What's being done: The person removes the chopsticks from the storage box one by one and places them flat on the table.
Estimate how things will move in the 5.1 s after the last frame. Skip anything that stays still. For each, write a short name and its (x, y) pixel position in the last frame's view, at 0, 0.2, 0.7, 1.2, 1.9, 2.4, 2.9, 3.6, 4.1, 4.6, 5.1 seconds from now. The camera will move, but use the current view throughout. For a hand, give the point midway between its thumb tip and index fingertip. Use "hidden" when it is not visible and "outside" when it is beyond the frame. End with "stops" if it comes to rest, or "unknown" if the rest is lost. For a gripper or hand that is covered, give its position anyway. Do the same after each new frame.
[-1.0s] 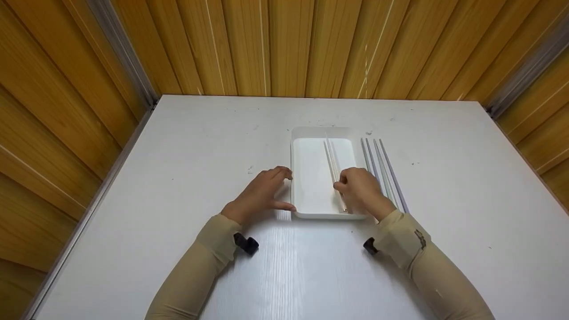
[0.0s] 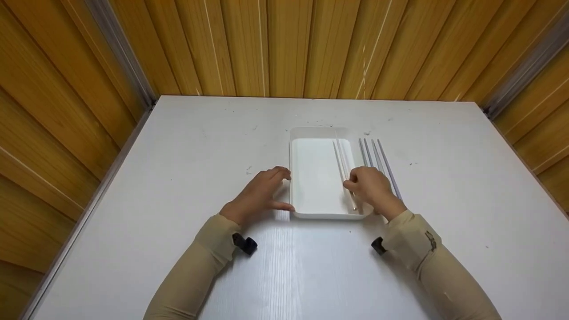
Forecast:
pale cream chopstick: (347, 174) (348, 174) (353, 174) (358, 174) (365, 174) (370, 175) (376, 177) (382, 177) (386, 178) (391, 179) (398, 180)
right hand: (355, 189) (357, 189) (363, 188) (369, 188) (377, 188) (383, 188) (386, 190) (392, 192) (397, 194) (402, 195) (409, 197)

